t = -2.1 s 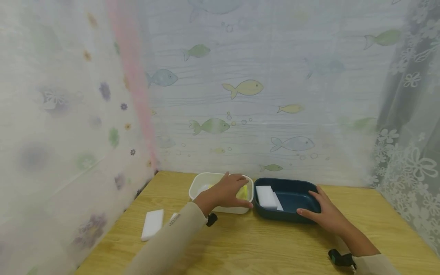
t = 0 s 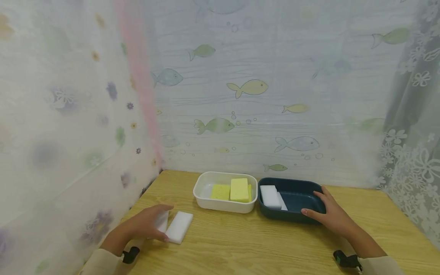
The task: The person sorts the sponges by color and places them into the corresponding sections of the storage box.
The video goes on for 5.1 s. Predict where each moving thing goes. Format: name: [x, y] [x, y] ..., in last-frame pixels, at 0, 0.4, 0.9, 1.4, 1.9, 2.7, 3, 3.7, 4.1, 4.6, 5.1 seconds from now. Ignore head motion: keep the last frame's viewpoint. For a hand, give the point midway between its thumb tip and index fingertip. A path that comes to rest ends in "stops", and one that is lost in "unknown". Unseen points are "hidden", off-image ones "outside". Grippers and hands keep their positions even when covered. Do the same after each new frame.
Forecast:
white sponge: [179, 227] [182, 226] [191, 227] [201, 231] [212, 232] [227, 233] [231, 231] [246, 221] [258, 214] [266, 205] [274, 199]
white sponge: [162, 222] [167, 224] [179, 227] [188, 228] [200, 228] [214, 228] [218, 238] stops
left hand: [170, 222] [175, 225] [186, 227] [196, 229] [206, 229] [220, 229] [226, 228] [241, 218] [252, 211] [260, 205] [268, 199]

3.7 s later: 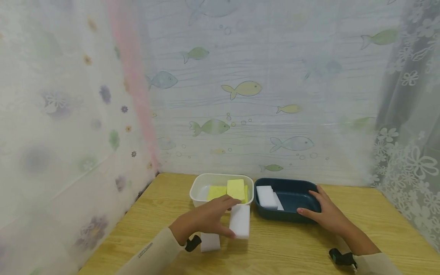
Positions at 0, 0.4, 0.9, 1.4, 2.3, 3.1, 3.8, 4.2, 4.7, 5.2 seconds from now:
white sponge: [240, 221] [251, 214] [260, 206] [268, 200] [280, 193] [292, 192] [291, 195] [291, 196] [291, 200] [291, 202]
left hand: [237, 219] [248, 212] [256, 205] [264, 199] [276, 194] [288, 192] [287, 194] [287, 196] [289, 196] [286, 191]

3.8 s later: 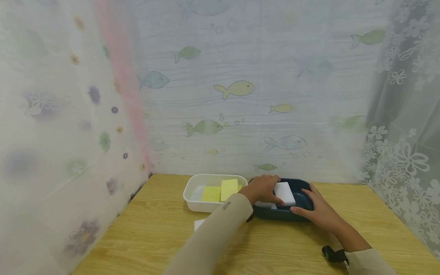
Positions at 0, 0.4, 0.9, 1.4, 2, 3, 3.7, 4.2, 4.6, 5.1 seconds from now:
left hand: [280, 193] [280, 195] [282, 194] [279, 189] [279, 187] [225, 194] [206, 215] [199, 225] stops

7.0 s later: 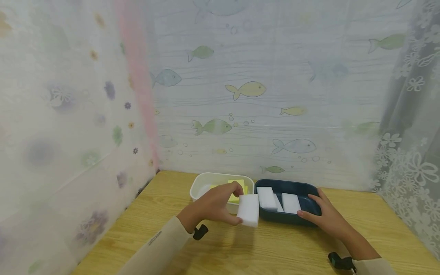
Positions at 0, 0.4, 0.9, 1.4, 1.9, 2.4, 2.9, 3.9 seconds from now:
white sponge: [248, 210] [256, 203] [265, 196] [276, 190] [285, 189] [291, 194] [297, 203] [296, 206]
left hand: [240, 208] [248, 201] [257, 195] [268, 190] [279, 190] [286, 194] [292, 202] [231, 194]

